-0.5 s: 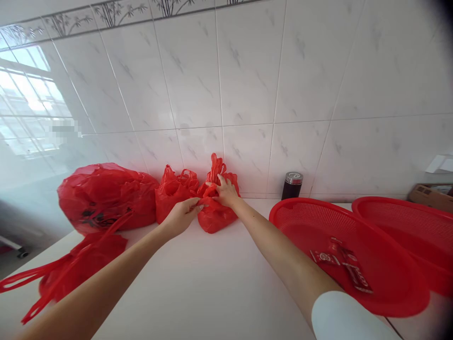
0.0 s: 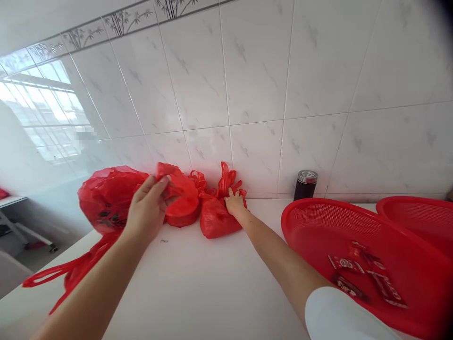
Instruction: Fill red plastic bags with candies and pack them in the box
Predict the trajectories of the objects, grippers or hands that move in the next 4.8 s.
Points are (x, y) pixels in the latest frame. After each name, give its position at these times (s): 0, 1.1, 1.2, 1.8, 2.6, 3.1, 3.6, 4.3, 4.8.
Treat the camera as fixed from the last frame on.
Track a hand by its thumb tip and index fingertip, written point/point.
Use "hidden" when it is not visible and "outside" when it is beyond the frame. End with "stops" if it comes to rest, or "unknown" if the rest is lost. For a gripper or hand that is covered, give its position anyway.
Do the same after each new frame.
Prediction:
small red plastic bag: (177, 191) outside outside outside outside outside outside outside (225, 187)
left hand: (166, 176)/(167, 178) (222, 321)/(230, 312) outside/(236, 309) outside outside outside outside (246, 324)/(260, 307) unknown
right hand: (227, 203)/(224, 201) (396, 295)/(379, 269) (435, 323)/(407, 287) outside outside outside outside outside outside/(343, 303)

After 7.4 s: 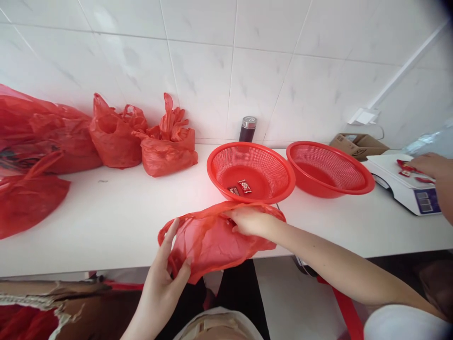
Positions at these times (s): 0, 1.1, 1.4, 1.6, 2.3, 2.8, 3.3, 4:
small red plastic bag: (216, 241) (223, 236) (212, 236) (204, 237) (205, 256) (144, 281) (137, 281) (152, 261)
handful of wrapped candies: (241, 188) (228, 177) (215, 223) (200, 231) hidden hidden hidden hidden
left hand: (191, 252)/(177, 221) (189, 240)/(176, 212) (177, 237)/(162, 207) (157, 239)/(135, 213) (113, 199)/(126, 208) (44, 200)/(96, 198) (173, 250)/(182, 227) (182, 234)/(191, 242)
right hand: (235, 230)/(224, 222) (223, 192)/(224, 185) (218, 221)/(204, 218) (240, 236)/(234, 218) (299, 160)/(281, 158) (213, 220)/(215, 181) (77, 244)/(54, 221) (184, 221)/(174, 206)

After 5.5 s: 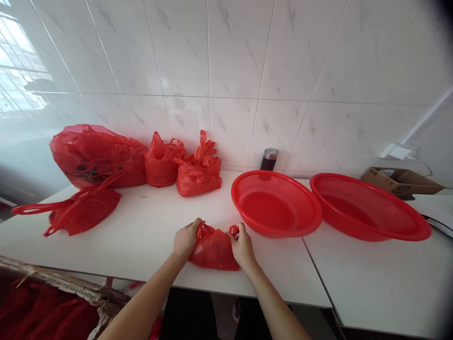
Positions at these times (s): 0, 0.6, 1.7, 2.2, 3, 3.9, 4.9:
red plastic colander basket: (367, 208) (367, 208) (367, 208) (367, 208) (367, 208) (367, 208) (438, 258)
red plastic colander basket: (276, 203) (276, 203) (276, 203) (276, 203) (276, 203) (276, 203) (304, 195)
small red plastic bag: (214, 250) (214, 238) (212, 242) (213, 241) (121, 205) (122, 169) (122, 169)
handful of colorful wrapped candies: hidden hidden hidden hidden hidden (346, 203) (396, 255)
left hand: (201, 227)/(203, 228) (201, 228)/(200, 234) (197, 230)/(197, 233) (190, 221)/(189, 220) (137, 193)/(135, 196) (231, 206)/(228, 205) (271, 202)/(263, 200)
right hand: (230, 232)/(234, 234) (237, 231)/(235, 231) (240, 235)/(236, 235) (243, 234)/(242, 237) (236, 230)/(239, 234) (356, 230)/(370, 220) (447, 301)/outside

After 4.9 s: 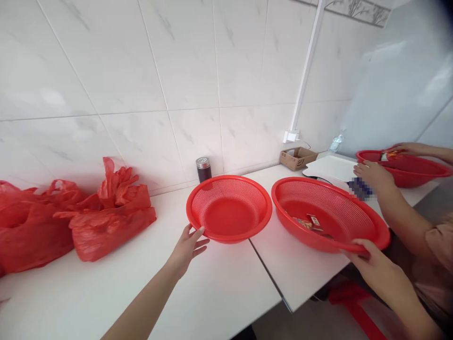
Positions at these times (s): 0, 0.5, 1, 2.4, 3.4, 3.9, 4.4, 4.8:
red plastic colander basket: (327, 214) (296, 243) (251, 284) (211, 229) stops
red plastic colander basket: (229, 208) (258, 191) (263, 187) stops
red bag stuffed with bags: (112, 222) (112, 222) (112, 222) (112, 222) (148, 219) (146, 221) (144, 207) (150, 206)
red bag stuffed with bags: hidden hidden outside outside (81, 221) (90, 221) stops
small red plastic bag: hidden hidden hidden hidden hidden (136, 189) (45, 182) (84, 276)
handful of colorful wrapped candies: (309, 223) (284, 251) (249, 291) (209, 240) stops
left hand: (202, 226)/(199, 223) (244, 213)/(242, 208) (192, 228)/(193, 227) outside (108, 215)/(109, 206) (138, 185)/(136, 186) (23, 195)/(49, 190) (40, 302)/(58, 286)

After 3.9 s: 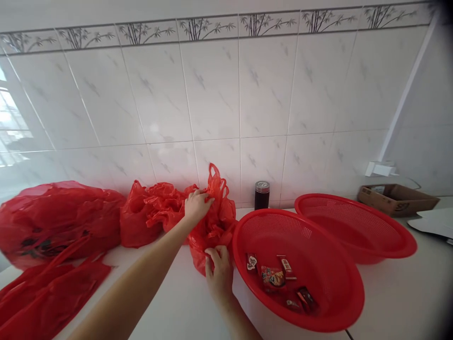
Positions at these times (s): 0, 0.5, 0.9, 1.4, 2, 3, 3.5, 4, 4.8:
red bag stuffed with bags: (213, 232) (212, 218) (217, 218) stops
small red plastic bag: (210, 200) (173, 185) (181, 271) outside outside outside outside outside outside
left hand: (213, 197)/(210, 197) (165, 193)/(171, 191) (158, 282)/(164, 272) (163, 323)/(161, 317) outside outside outside outside outside
right hand: (212, 257)/(205, 251) (210, 236)/(210, 221) (271, 257)/(266, 239) outside outside outside outside outside (280, 304)/(268, 262)

